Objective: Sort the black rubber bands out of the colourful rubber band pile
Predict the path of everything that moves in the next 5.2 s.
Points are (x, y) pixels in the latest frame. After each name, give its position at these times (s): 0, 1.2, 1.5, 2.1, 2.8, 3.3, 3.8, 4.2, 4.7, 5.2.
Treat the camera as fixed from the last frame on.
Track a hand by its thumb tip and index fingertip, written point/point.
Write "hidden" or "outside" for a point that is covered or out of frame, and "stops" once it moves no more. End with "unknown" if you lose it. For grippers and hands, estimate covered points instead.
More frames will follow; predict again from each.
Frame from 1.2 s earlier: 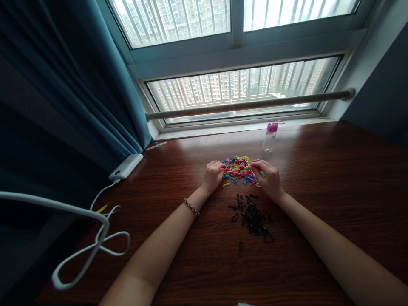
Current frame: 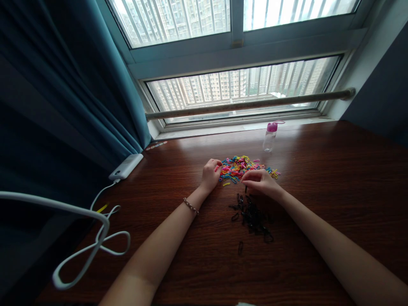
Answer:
black rubber band: hidden hidden hidden hidden hidden hidden hidden hidden (252, 160) (239, 194)
left hand: (221, 166)/(223, 166) (224, 167)/(225, 167) (224, 168)/(226, 168) (227, 168)/(229, 167) (239, 184)/(239, 184) (226, 166)/(226, 163) (230, 159)/(231, 159) (231, 161)/(234, 161) (230, 161)/(234, 162) (228, 159)/(230, 157)
right hand: (243, 184)/(243, 184) (239, 181)/(237, 172) (240, 178)/(238, 171) (243, 175)/(238, 173) (258, 162)/(251, 167) (247, 174)/(246, 186) (250, 163)/(245, 161) (247, 163)/(242, 161) (253, 158)/(254, 156) (241, 193)/(241, 192)

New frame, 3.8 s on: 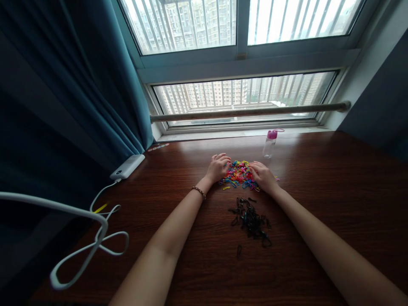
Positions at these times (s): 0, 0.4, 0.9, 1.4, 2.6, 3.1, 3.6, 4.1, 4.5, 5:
black rubber band: hidden hidden (253, 165) (239, 197) hidden hidden hidden hidden hidden hidden
left hand: (231, 164)/(232, 163) (231, 165)/(234, 166) (231, 165)/(234, 166) (229, 163)/(231, 161) (240, 188)/(242, 186) (246, 181)/(244, 183) (241, 171)/(244, 172) (242, 172)/(247, 170) (243, 173)/(245, 170) (244, 176)/(249, 170)
right hand: (250, 168)/(245, 166) (247, 168)/(242, 166) (254, 163)/(254, 161) (242, 196)/(241, 196) (246, 170)/(241, 165) (254, 165)/(251, 164) (256, 163)/(254, 162) (257, 161)/(255, 161) (260, 160)/(259, 160) (257, 163)/(255, 162)

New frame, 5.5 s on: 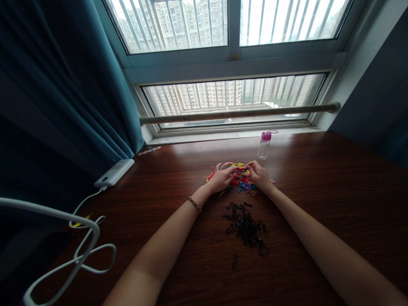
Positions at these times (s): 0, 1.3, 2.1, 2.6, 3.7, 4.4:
left hand: (236, 175)/(241, 168) (237, 187)/(237, 188) (229, 171)/(234, 167) (228, 172)/(230, 172) stops

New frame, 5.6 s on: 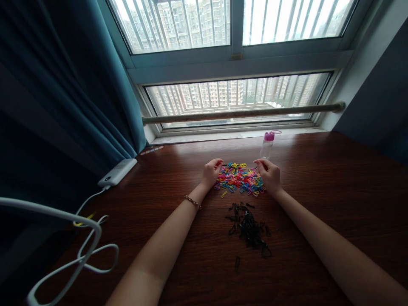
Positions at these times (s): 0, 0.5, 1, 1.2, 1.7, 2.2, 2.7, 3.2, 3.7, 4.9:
left hand: (221, 165)/(223, 162) (219, 161)/(221, 161) (231, 168)/(232, 167) (245, 182)/(248, 179) (267, 212)/(273, 199) (250, 191)/(254, 177) (231, 172)/(233, 170) (226, 168)/(226, 166) (223, 168)/(225, 167) (225, 163)/(222, 168)
right hand: (256, 163)/(253, 164) (246, 187)/(244, 189) (245, 172)/(240, 172) (242, 179)/(234, 171) (237, 178)/(235, 170) (242, 174)/(236, 168) (248, 170)/(242, 164) (250, 169)/(244, 166) (249, 171)/(247, 172) (245, 169)/(241, 170)

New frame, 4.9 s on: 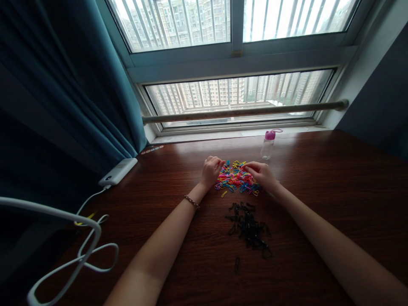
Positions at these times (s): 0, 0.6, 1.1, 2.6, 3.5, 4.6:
left hand: (225, 162)/(223, 168) (250, 197)/(237, 194) (221, 161)/(220, 167) (221, 165)/(221, 165) (218, 169)/(208, 163) (234, 171)/(233, 171)
right hand: (245, 169)/(241, 169) (241, 165)/(236, 164) (240, 168)/(235, 164) (243, 158)/(242, 163) (248, 178)/(255, 169) (239, 172)/(237, 170)

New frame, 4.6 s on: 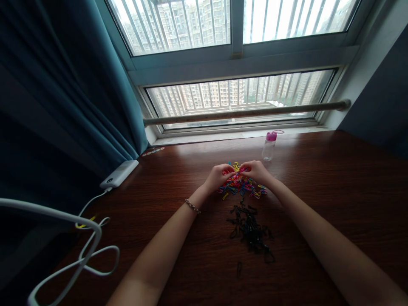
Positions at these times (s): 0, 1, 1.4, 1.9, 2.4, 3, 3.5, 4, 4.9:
black rubber band: hidden hidden hidden (229, 177) (236, 207) hidden hidden hidden hidden
left hand: (235, 173)/(234, 173) (232, 171)/(231, 174) (233, 172)/(232, 174) (230, 179)/(230, 179) (235, 210)/(229, 211) (242, 183)/(250, 182) (241, 183)/(244, 177) (235, 175)/(238, 173) (227, 167)/(226, 168)
right hand: (240, 173)/(238, 172) (240, 173)/(237, 169) (240, 172)/(237, 171) (242, 175)/(239, 169) (257, 171)/(252, 167) (251, 180)/(250, 177) (253, 171)/(252, 171) (256, 169)/(256, 169) (257, 202)/(243, 201)

